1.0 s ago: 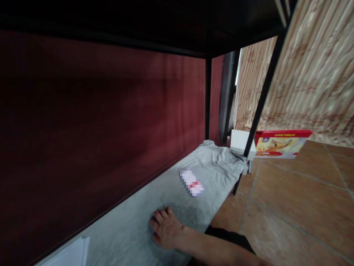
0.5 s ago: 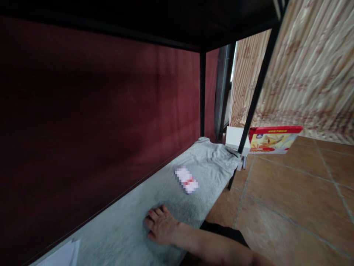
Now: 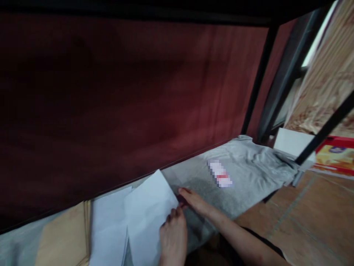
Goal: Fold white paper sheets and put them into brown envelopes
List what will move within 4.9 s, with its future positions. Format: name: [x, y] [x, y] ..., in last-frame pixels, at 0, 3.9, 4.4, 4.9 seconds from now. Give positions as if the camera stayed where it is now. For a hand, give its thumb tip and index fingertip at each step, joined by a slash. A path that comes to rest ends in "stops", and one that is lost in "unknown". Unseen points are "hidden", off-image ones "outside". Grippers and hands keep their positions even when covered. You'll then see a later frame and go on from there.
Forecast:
white paper sheet: [148, 219] [169, 185] [171, 190] [166, 174]
right hand: [179, 190]/[175, 196] [188, 186]/[189, 176] [191, 185]/[188, 184] [188, 162]/[189, 165]

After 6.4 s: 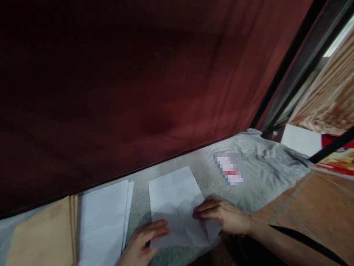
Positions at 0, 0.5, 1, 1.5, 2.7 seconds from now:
white paper sheet: [178, 208] [174, 197] [172, 192] stops
left hand: [160, 245]/[169, 233] [158, 209]/[159, 208] [152, 198]/[152, 200] [151, 196]/[149, 198] [169, 195]/[171, 182]
right hand: [208, 225]/[195, 224] [197, 192]/[198, 196] [193, 182]/[193, 181] [191, 180]/[190, 172] [176, 188]/[173, 179]

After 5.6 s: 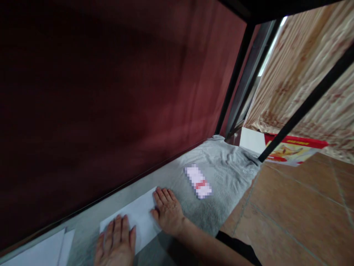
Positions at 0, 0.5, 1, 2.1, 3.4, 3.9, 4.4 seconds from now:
white paper sheet: [136, 223] [136, 229] [137, 229] [138, 229] [140, 242] [135, 243] [139, 242]
left hand: [129, 239]/[127, 221] [130, 245]/[134, 221] [132, 244]/[134, 223] [154, 239]/[142, 219] [116, 265]/[104, 239] [110, 255]/[103, 234] [141, 241]/[128, 226]
right hand: [150, 212]/[153, 194] [149, 226]/[144, 210] [156, 217]/[155, 202] [153, 205]/[155, 212] [158, 213]/[152, 201] [138, 244]/[134, 225] [148, 228]/[143, 213]

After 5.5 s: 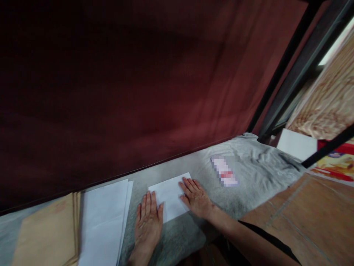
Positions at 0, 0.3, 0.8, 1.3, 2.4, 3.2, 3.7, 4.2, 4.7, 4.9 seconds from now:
white paper sheet: [171, 199] [173, 197] [172, 199] [172, 196] [172, 198] [170, 196] [180, 174] [175, 191] [173, 200] [175, 203]
left hand: [159, 208]/[153, 194] [170, 205]/[167, 188] [174, 209]/[175, 193] [162, 212]/[158, 197] [159, 200]/[153, 189] [153, 200]/[146, 189] [163, 195]/[161, 189] [163, 199]/[151, 189] [157, 207]/[153, 188] [158, 209]/[159, 190]
right hand: [182, 198]/[180, 184] [183, 197]/[181, 183] [175, 201]/[174, 187] [174, 204]/[176, 187] [184, 196]/[184, 181] [175, 210]/[173, 188] [190, 176]/[179, 174] [190, 182]/[183, 178] [197, 187]/[193, 176] [193, 188]/[188, 178]

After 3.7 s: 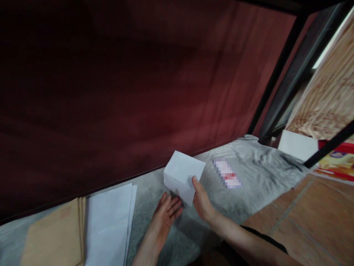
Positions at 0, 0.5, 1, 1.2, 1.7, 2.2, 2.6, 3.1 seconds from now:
white paper sheet: [184, 176] [179, 193] [178, 203] [179, 206] [176, 205] stops
left hand: [168, 197]/[165, 192] [168, 202]/[156, 193] [161, 211]/[158, 192] [162, 212]/[163, 193] [158, 206]/[157, 193] [182, 208]/[174, 194] [179, 208]/[173, 195] [174, 212]/[170, 197]
right hand: [194, 178]/[183, 177] [194, 184]/[187, 180] [201, 189]/[197, 178] [197, 191]/[191, 180] [180, 211]/[175, 197] [185, 204]/[179, 192] [184, 193]/[181, 183] [178, 197]/[176, 185]

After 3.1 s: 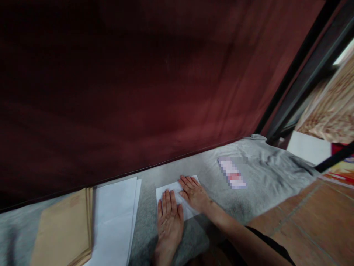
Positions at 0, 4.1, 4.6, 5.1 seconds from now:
right hand: [182, 193]/[179, 181] [185, 212]/[178, 200] [185, 212]/[178, 200] [186, 209]/[179, 200]

